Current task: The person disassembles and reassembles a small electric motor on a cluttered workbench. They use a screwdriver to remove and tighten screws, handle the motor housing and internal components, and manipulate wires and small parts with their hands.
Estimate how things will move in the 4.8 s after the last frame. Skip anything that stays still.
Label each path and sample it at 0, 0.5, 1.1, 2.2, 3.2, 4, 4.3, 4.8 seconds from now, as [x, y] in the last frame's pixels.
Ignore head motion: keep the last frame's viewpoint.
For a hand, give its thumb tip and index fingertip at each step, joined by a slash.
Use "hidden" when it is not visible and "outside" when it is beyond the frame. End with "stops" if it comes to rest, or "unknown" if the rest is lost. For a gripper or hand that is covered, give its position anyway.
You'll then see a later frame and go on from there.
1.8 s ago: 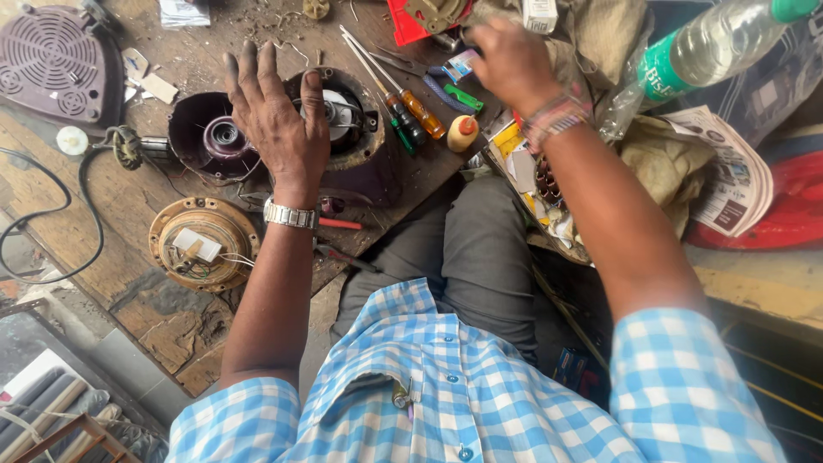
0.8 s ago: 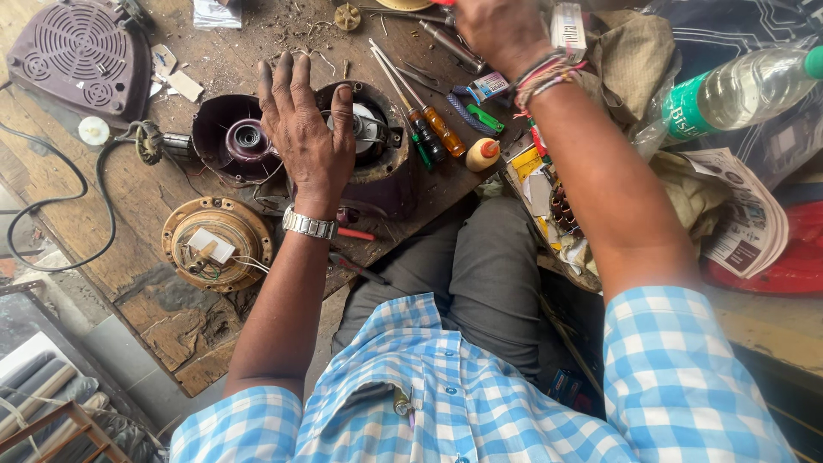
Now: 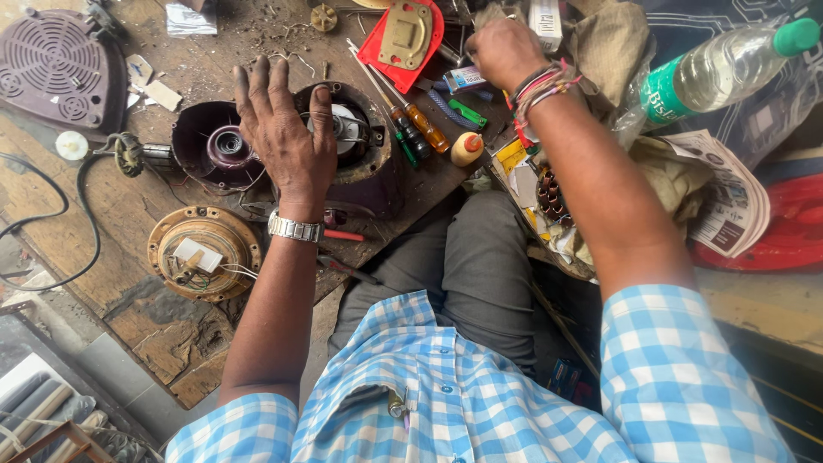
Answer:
beige cloth rag: [604, 54] [604, 54] [606, 56] [590, 99] hidden [600, 82] [592, 95] [592, 95]
white wrapper with pink print: hidden [527, 136] [527, 136] [527, 136] hidden [515, 96] stops
right hand: [477, 55]/[465, 47] [495, 47]/[478, 42] [530, 82]/[527, 73] [547, 116]/[559, 102] unknown

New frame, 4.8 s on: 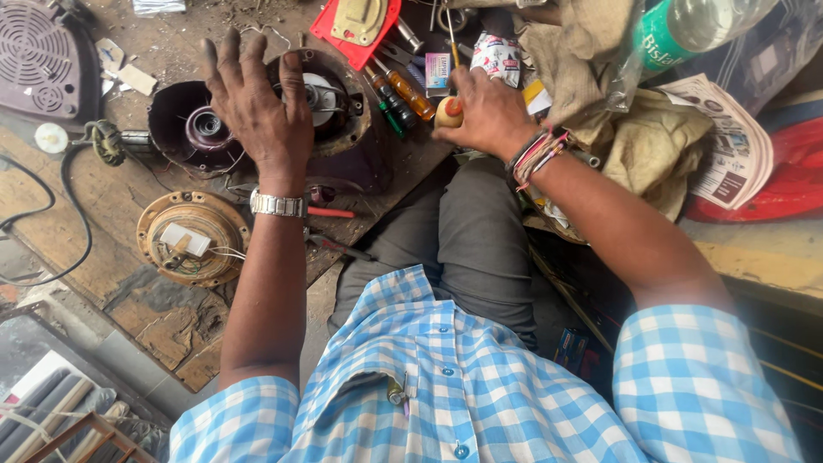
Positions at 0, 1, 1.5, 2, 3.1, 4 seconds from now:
round tan motor with white capacitor: [193, 238] [193, 238] [193, 238] [201, 232] hidden [116, 220]
red-handled pliers: [319, 211] [319, 211] [319, 211] [319, 211] [319, 211] [275, 219]
cream bottle with red cap: [449, 113] [478, 94] [498, 82] stops
left hand: [291, 56]/[264, 41] [266, 56]/[236, 26] unknown
right hand: [441, 139]/[461, 88] [445, 98]/[432, 70] [415, 95]/[400, 66] [443, 93]/[427, 71] [412, 99]/[411, 73] [412, 114]/[422, 80]

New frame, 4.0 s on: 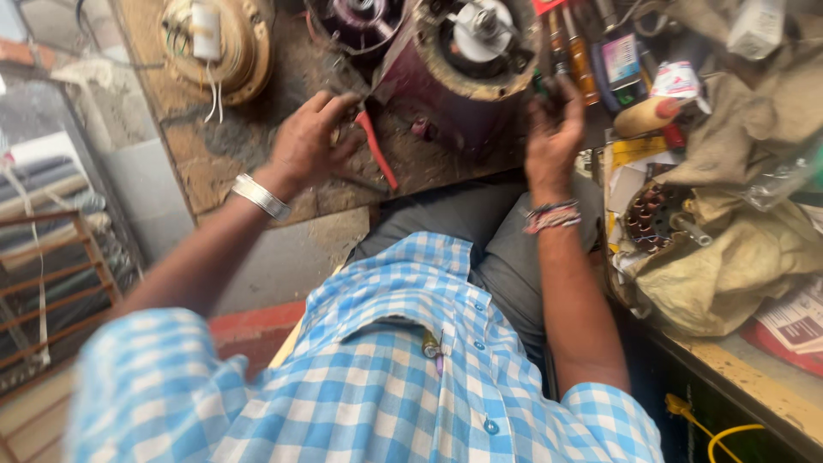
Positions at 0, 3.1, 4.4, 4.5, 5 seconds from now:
purple motor housing with motor inside: [463, 64] [443, 38] [469, 103] [462, 101] [462, 101]
red-handled pliers: [365, 129] [350, 121] stops
left hand: [362, 140]/[352, 92] [458, 61]/outside [476, 94]/[488, 72] [406, 70]/[407, 59] [290, 90]/[286, 80]
right hand: [530, 101]/[558, 74] [525, 110]/[529, 104] [575, 116]/[572, 103] [572, 120]/[575, 109] [544, 124]/[550, 116]

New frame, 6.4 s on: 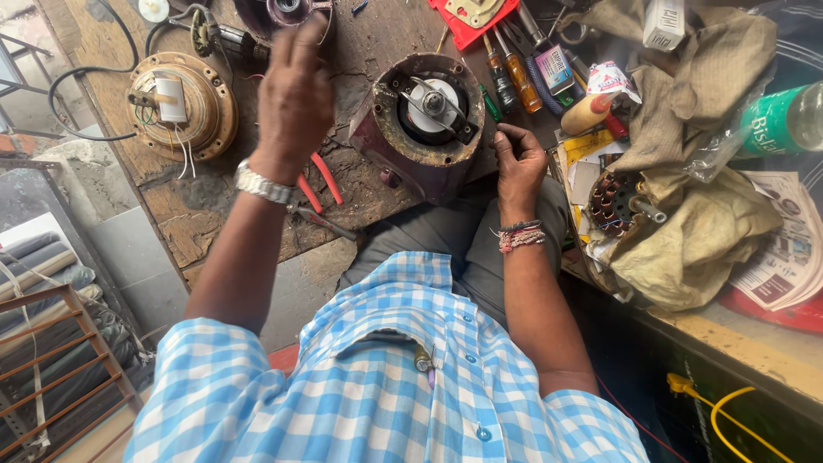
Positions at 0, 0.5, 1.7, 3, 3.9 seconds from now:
left hand: [333, 61]/[325, 69] [364, 91]/[357, 75] [432, 169]/[427, 112] [465, 179]/[459, 147] [329, 30]/outside

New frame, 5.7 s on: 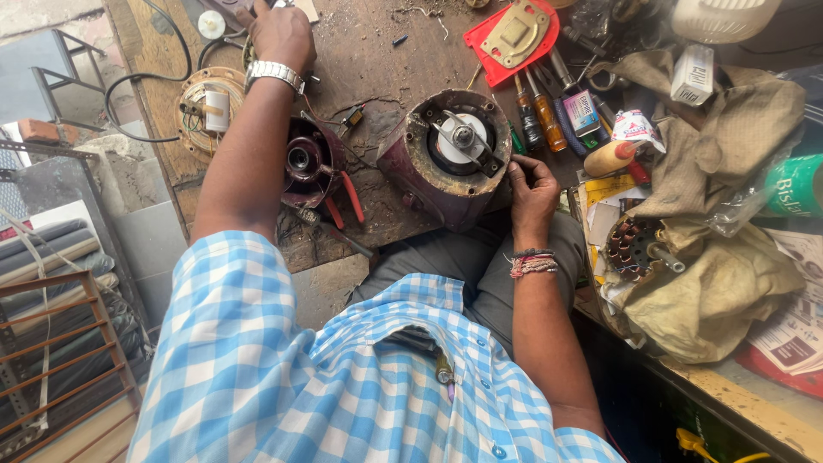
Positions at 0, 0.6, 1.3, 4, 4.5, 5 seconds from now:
left hand: [298, 25]/[298, 25] [366, 49]/[372, 40] [390, 57]/[407, 24] outside unknown

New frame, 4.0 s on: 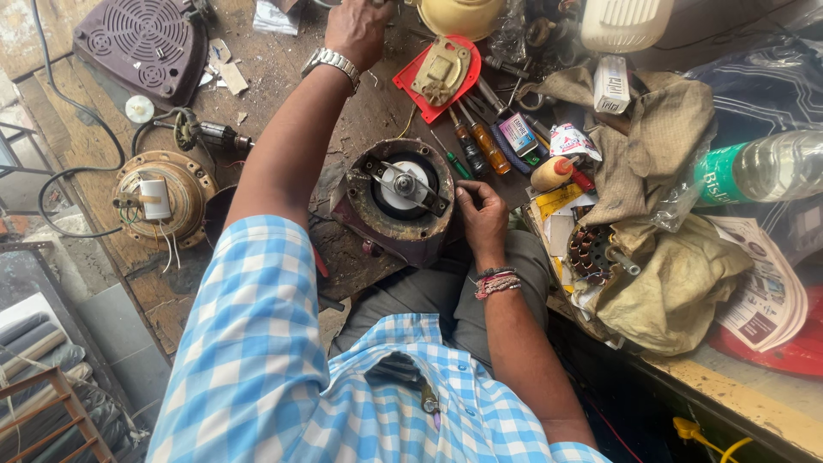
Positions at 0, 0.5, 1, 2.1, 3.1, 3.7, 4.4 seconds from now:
red plastic cover with brass plate: [437, 75] [437, 75] [437, 75] [437, 75] [445, 75] [392, 51] [420, 81]

